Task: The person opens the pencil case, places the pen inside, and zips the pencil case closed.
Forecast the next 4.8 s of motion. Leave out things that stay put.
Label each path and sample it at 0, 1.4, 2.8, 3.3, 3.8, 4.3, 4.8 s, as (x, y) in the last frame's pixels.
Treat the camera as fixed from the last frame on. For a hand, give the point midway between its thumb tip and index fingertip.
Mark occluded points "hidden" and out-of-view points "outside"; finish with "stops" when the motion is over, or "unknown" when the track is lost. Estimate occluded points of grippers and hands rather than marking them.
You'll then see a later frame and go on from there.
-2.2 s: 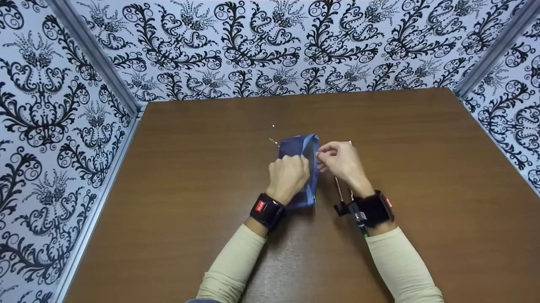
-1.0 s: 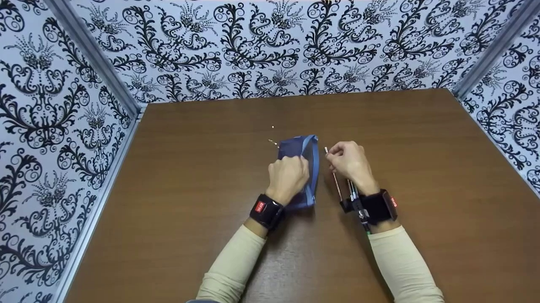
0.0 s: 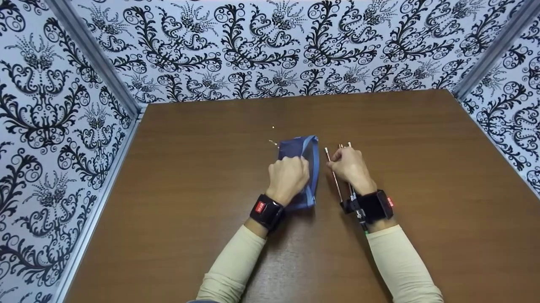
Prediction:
right hand: (332, 166) (335, 176) (336, 177) (334, 178) (332, 175) (331, 174) (332, 171)

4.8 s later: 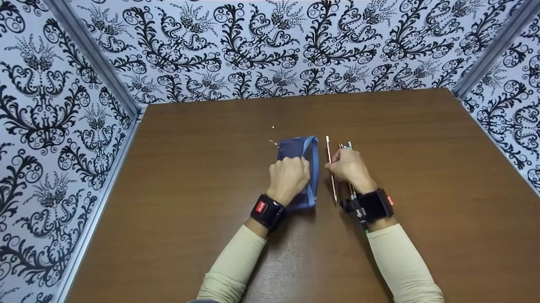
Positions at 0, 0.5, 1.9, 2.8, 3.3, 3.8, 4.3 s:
red pencil with white tip: (332, 168) (332, 165) (333, 154) (334, 152) (334, 150) (334, 147) (335, 145)
right hand: (332, 170) (332, 165) (336, 154) (336, 153) (337, 151) (338, 148) (338, 146)

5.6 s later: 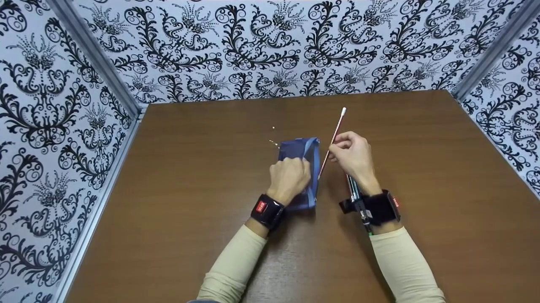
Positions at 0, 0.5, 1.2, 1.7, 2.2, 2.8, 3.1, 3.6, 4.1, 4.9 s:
red pencil with white tip: (331, 145) (330, 144) (327, 145) (325, 147) (321, 151) (318, 154) (317, 157) (314, 160) (311, 164) hidden
right hand: (334, 147) (332, 147) (330, 150) (327, 152) (322, 154) (320, 158) (318, 160) (316, 163) (314, 166) (313, 169)

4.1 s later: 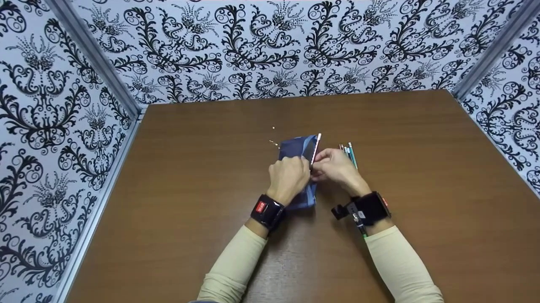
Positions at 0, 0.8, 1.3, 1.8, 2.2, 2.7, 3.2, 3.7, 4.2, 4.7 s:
right hand: (315, 166) (313, 169) (312, 169) (315, 166) (335, 160) (360, 159) (360, 163) (359, 166) stops

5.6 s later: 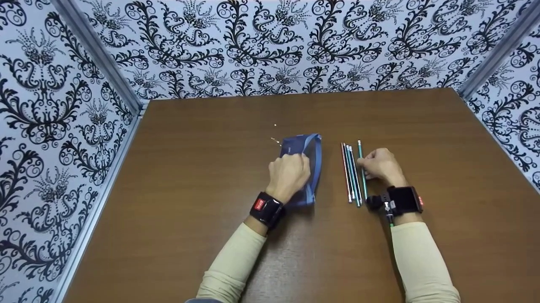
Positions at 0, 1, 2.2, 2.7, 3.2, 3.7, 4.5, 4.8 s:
teal pencil with white tip: (364, 170) (365, 160) (359, 154) (358, 153) (355, 154) (347, 155) (342, 153) (336, 154)
right hand: (363, 167) (368, 155) (367, 147) (371, 137) (371, 137) (364, 137) (350, 144) (345, 145)

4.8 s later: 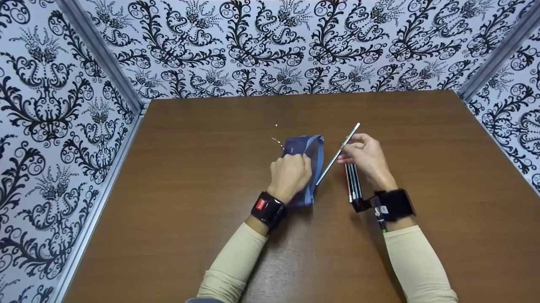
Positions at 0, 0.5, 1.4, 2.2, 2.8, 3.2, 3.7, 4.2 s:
teal pencil with white tip: (337, 154) (332, 154) (320, 162) (317, 164) hidden hidden hidden hidden
right hand: (346, 145) (341, 147) (326, 156) (323, 160) (320, 161) (320, 161) (338, 155) (356, 157)

